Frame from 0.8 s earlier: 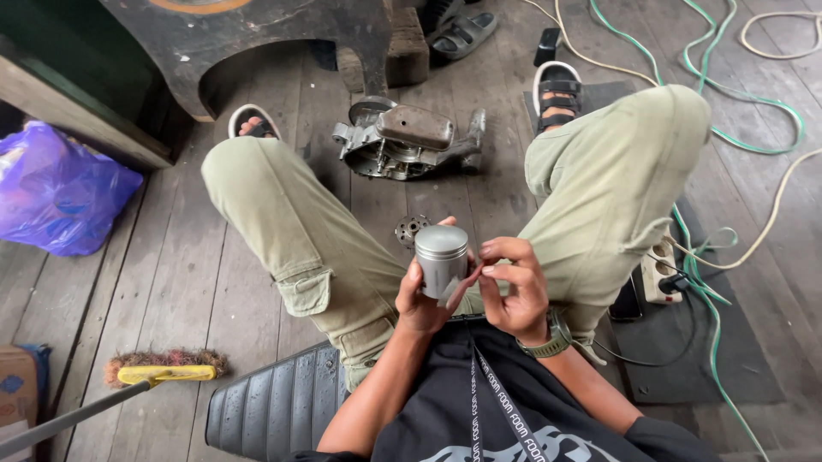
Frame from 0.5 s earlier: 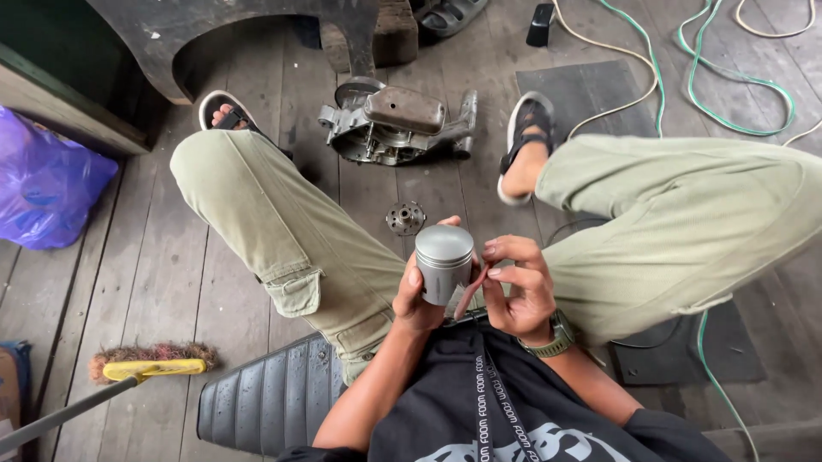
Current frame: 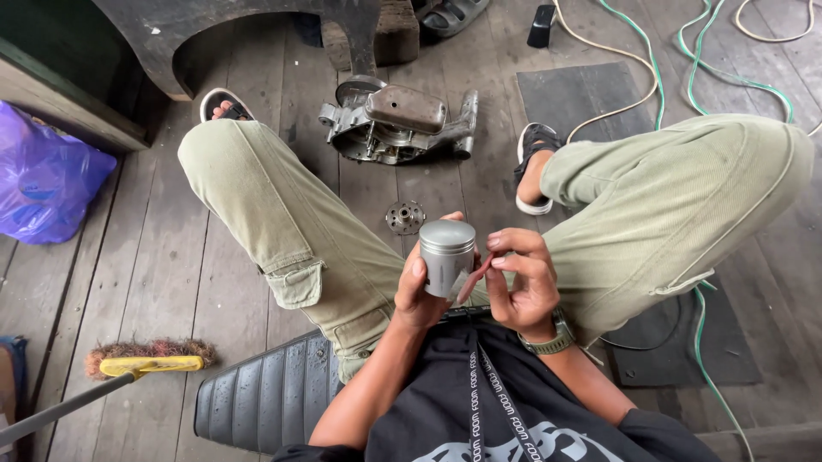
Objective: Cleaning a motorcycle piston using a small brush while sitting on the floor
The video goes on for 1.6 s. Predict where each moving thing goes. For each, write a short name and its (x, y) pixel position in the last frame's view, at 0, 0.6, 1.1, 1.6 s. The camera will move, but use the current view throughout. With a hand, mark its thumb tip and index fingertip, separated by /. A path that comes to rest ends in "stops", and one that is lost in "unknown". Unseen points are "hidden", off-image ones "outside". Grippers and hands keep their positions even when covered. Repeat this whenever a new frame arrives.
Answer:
silver motorcycle piston: (447, 257) (446, 233) (440, 230) (440, 207)
small reddish brush: (474, 277) (473, 243) (474, 227) (475, 201)
left hand: (415, 262)/(455, 212) (421, 237)/(458, 200) (415, 232)/(448, 195) (419, 209)/(445, 170)
right hand: (487, 265)/(495, 263) (492, 235)/(494, 230) (491, 221)/(493, 222) (497, 194)/(496, 197)

